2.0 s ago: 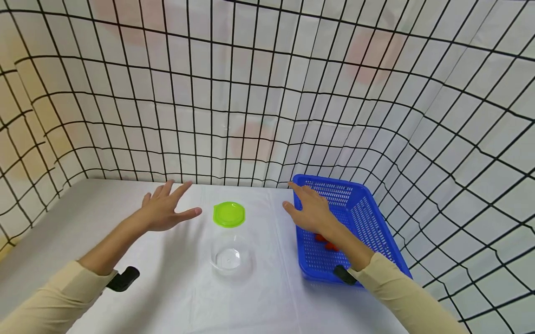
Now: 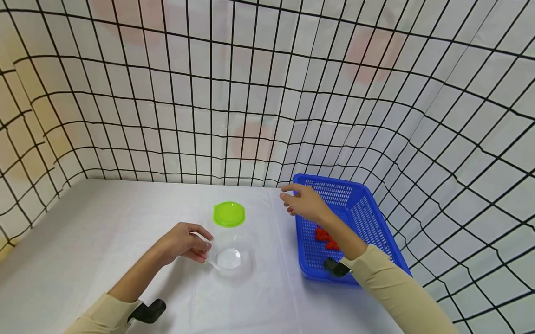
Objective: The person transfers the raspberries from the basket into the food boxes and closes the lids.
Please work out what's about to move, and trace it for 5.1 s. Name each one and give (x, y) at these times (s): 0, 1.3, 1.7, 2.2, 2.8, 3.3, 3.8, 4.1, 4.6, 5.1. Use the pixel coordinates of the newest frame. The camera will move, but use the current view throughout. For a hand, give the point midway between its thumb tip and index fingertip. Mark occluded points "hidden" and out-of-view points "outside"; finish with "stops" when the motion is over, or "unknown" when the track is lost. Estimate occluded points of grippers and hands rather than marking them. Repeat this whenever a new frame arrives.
right hand: (284, 193) (336, 208) (343, 219) (344, 227) (340, 229) (338, 229) (338, 231) (338, 231) (339, 230) (339, 220)

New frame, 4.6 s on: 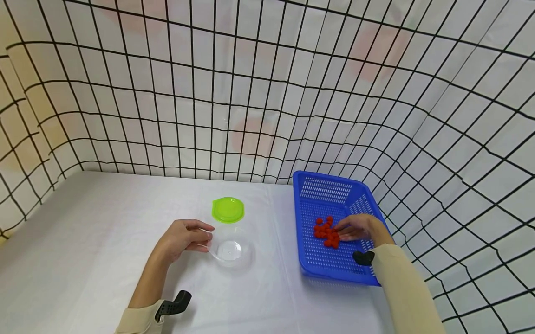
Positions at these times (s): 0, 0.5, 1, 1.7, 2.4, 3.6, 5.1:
red raspberry: (335, 230) (337, 221) (323, 206) (282, 196) (249, 212) (237, 225) (220, 245)
right hand: (338, 228) (339, 218) (325, 203) (284, 196) (253, 211) (239, 222) (258, 203)

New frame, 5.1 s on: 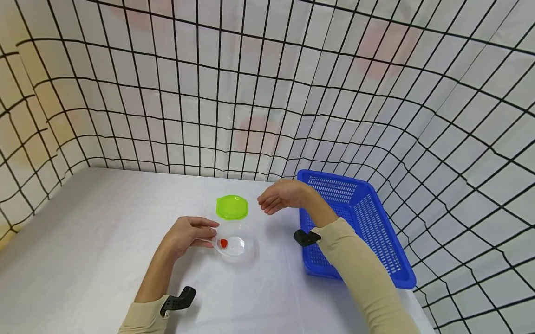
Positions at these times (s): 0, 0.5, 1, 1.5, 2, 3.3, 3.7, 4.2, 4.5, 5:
red raspberry: (338, 234) (338, 234) (338, 234) (338, 234) (338, 234) (338, 234) (339, 234) (340, 229) (338, 220) (315, 205)
right hand: (262, 202) (293, 193) (320, 196) (337, 212) (343, 222) (342, 232) (343, 232) (344, 226) (340, 217) (319, 204)

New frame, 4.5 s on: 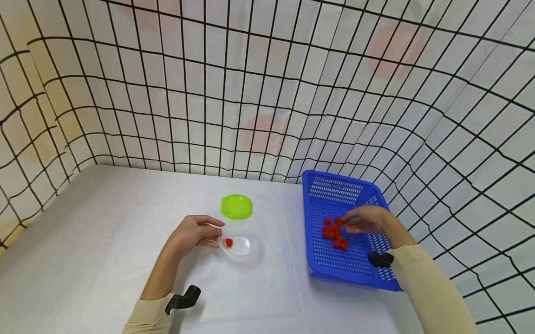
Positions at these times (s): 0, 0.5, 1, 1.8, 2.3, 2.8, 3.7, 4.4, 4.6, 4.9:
red raspberry: (343, 221) (320, 206) (291, 199) (254, 213) (243, 223) (242, 224) (235, 252) stops
right hand: (345, 218) (325, 205) (296, 199) (258, 211) (247, 220) (245, 222) (247, 221) (267, 204) (279, 200) (294, 201)

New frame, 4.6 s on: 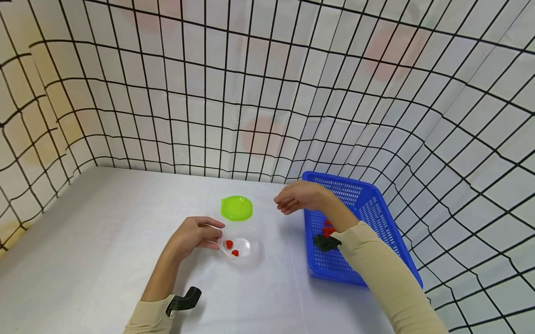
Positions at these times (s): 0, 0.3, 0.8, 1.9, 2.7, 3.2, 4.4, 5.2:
red raspberry: (345, 243) (345, 243) (345, 243) (345, 243) (345, 243) (345, 243) (324, 213) (272, 210)
right hand: (279, 201) (294, 202) (314, 207) (348, 227) (350, 239) (349, 241) (327, 210) (277, 208)

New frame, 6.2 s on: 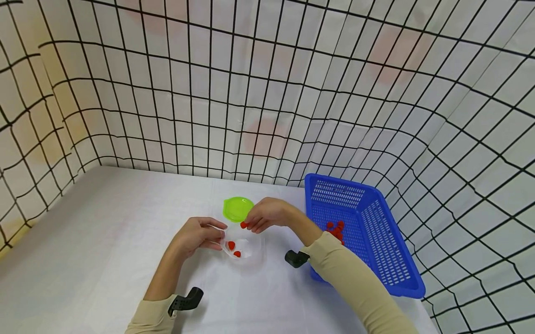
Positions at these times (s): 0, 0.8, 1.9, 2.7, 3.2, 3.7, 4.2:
red raspberry: (243, 225) (242, 226) (245, 240) stops
right hand: (248, 222) (247, 224) (248, 224) (273, 203) (309, 203) (335, 214) (347, 229)

